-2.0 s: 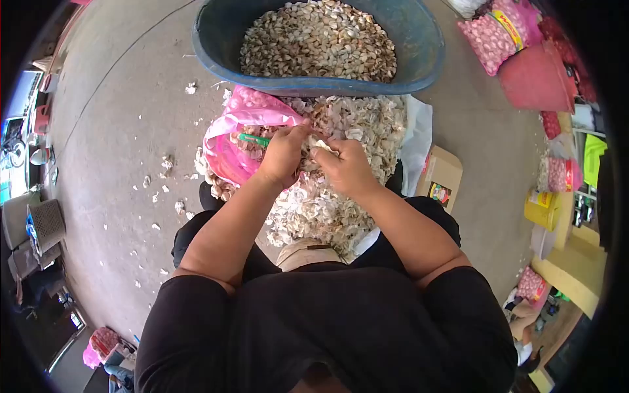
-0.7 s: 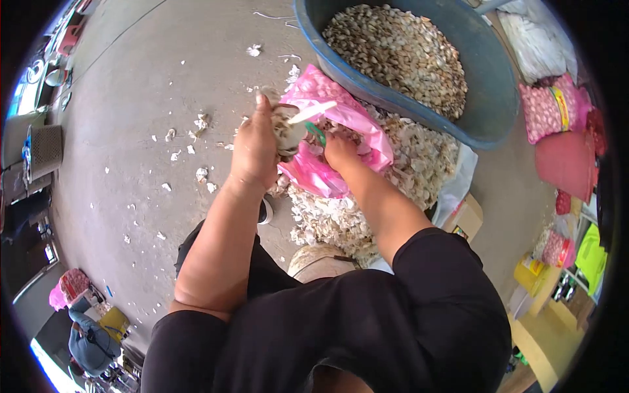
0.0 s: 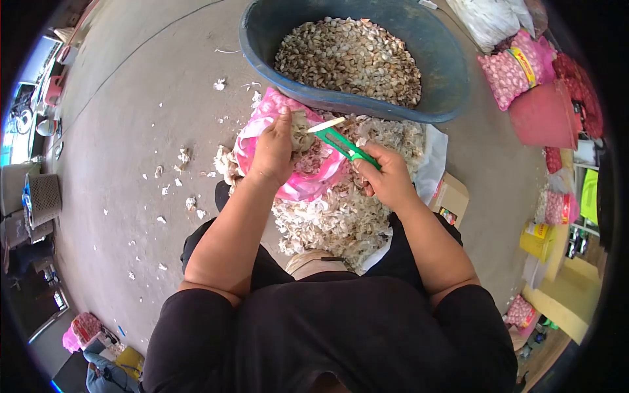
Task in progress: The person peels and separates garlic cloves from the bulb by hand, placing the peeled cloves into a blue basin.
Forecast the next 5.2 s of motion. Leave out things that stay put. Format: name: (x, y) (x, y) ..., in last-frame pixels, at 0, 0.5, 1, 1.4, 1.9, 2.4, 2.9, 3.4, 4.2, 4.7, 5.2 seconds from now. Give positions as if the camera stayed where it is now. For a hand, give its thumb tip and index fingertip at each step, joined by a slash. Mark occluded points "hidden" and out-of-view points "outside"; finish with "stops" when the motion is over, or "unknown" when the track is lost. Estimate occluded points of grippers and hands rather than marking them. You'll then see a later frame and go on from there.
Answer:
green utility knife: (346, 146) (373, 171) (351, 165) (312, 163) stops
garlic bulb with long stem: (300, 132) (312, 125) (302, 120) (316, 128) (343, 138) (340, 162) (350, 146) (368, 148) (371, 149) (379, 148) (372, 152)
left hand: (283, 107)/(301, 114) (301, 105)/(319, 114) (286, 105)/(300, 107) (308, 111)/(311, 112) (349, 137)/(345, 136) (338, 135)/(344, 142) (344, 125)/(346, 129) (360, 134)/(368, 144) (362, 135)/(361, 143) (364, 142)/(361, 144) (364, 143)/(373, 154)
right hand: (357, 164)/(354, 158) (387, 182)/(386, 174) (361, 170)/(360, 167) (347, 148)/(351, 136) (342, 168)/(351, 172) (353, 185)/(356, 191) (380, 141)/(388, 152) (382, 135)/(381, 145) (375, 141)/(375, 148) (395, 135)/(393, 144) (383, 141)/(381, 144)

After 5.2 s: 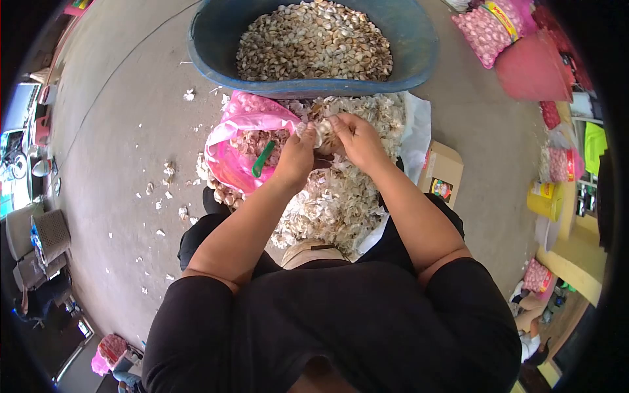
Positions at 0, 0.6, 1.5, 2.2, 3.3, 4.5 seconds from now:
left hand: (311, 128)/(326, 136) (327, 133)/(329, 139) (301, 127)/(319, 135) (295, 128)/(304, 127) (319, 146)/(316, 142) (308, 130)/(309, 133)
right hand: (331, 122)/(333, 124) (335, 127)/(341, 128) (328, 123)/(330, 130) (306, 135)/(319, 135) (334, 122)/(340, 127) (317, 139)/(326, 130)

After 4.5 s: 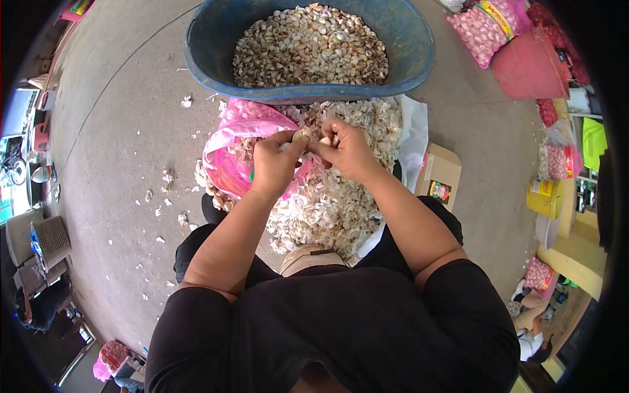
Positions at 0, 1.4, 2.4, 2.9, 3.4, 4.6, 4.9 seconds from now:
garlic bulb with long stem: (312, 140) (282, 138) (305, 136) (316, 134) (321, 133) (356, 151) (353, 126)
left hand: (304, 137)/(305, 140) (277, 123)/(286, 123) (301, 128)/(300, 132) (290, 117)/(304, 127) (292, 121)/(298, 129) (308, 132)/(313, 132) (320, 58)/(306, 29)
right hand: (313, 146)/(322, 137) (358, 66)/(340, 72) (306, 133)/(307, 135) (327, 118)/(319, 122) (316, 136)/(319, 129) (349, 128)/(344, 135) (364, 108)/(349, 113)

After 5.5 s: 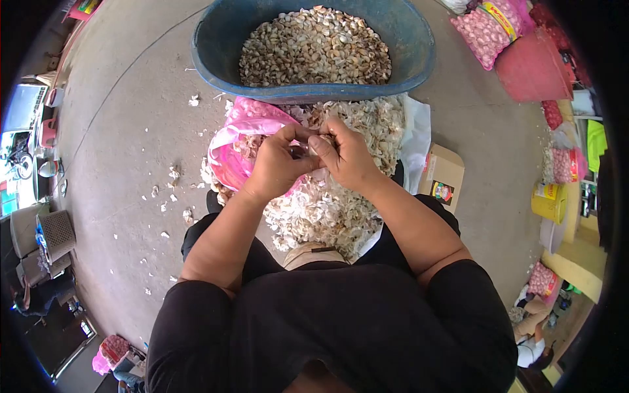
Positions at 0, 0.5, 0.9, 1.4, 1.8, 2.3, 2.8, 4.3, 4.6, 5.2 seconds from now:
garlic bulb with long stem: (316, 144) (310, 140) (311, 132) (314, 134) (314, 134) (305, 130) (307, 140) (305, 126) (311, 127) (310, 127)
left hand: (319, 160)/(314, 141) (316, 149)/(309, 127) (309, 138)/(311, 125) (316, 138)/(319, 129) (307, 128)/(315, 126) (296, 118)/(304, 115) (316, 143)/(312, 133) (300, 121)/(304, 119) (302, 124)/(305, 124) (305, 125)/(310, 129)
right hand: (312, 141)/(328, 142) (313, 126)/(318, 133) (310, 146)/(317, 124) (314, 151)/(324, 130) (309, 147)/(319, 135) (347, 101)/(325, 104) (318, 124)/(308, 122) (306, 109)/(308, 112) (313, 107)/(312, 111) (309, 115)/(306, 107)

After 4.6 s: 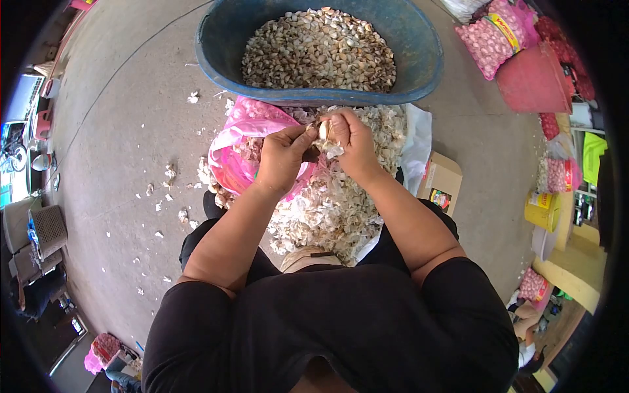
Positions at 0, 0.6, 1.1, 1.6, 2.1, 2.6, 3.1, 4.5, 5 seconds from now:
garlic bulb with long stem: (326, 137) (326, 138) (328, 128) (330, 128) (342, 125) (357, 119) (327, 157) (323, 149) (329, 68)
left hand: (318, 134)/(320, 133) (322, 135)/(325, 138) (303, 121)/(315, 127) (315, 130)/(318, 131) (307, 124)/(317, 134) (337, 67)/(329, 54) (312, 141)/(313, 147) (303, 160)/(297, 145) (290, 196)/(283, 185)
right hand: (331, 117)/(328, 120) (327, 125)/(324, 116) (337, 110)/(326, 109) (320, 136)/(324, 128) (332, 133)/(333, 125) (349, 130)/(349, 110) (324, 152)/(332, 150) (324, 132)/(323, 133) (356, 50)/(344, 60)

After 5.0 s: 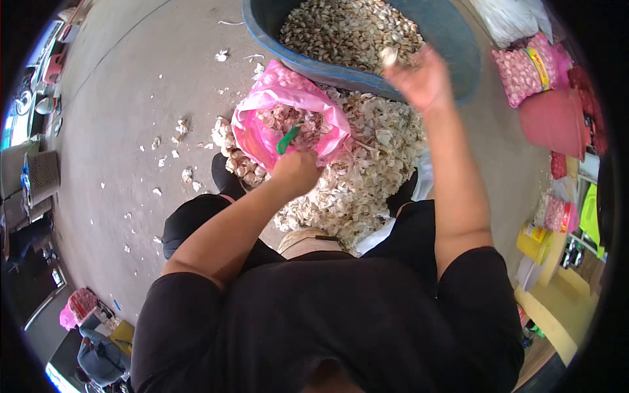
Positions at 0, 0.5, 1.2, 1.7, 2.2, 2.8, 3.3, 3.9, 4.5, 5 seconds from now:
green utility knife: (287, 140) (287, 140) (314, 120) (356, 133) (391, 144) (406, 132) (378, 119) (348, 134) stops
white garlic bulb: hidden hidden hidden (309, 113) (327, 105) (328, 107) (306, 86) (332, 120) (352, 118) (365, 127)
left hand: (320, 172)/(313, 160) (283, 148)/(281, 151) (289, 133)/(280, 119) (301, 110)/(309, 102) (324, 102)/(327, 89) (317, 89)/(333, 96) (288, 77)/(303, 74) (334, 101)/(334, 103) (348, 93)/(358, 115) (367, 113)/(363, 119)
right hand: (421, 48)/(405, 53) (285, 148)/(287, 144) (318, 130)/(321, 123) (362, 142)/(361, 121) (386, 156)/(382, 130) (406, 144)/(396, 122) (377, 128)/(371, 113) (330, 126)/(344, 127) (391, 131)/(405, 141) (370, 114)/(372, 123)

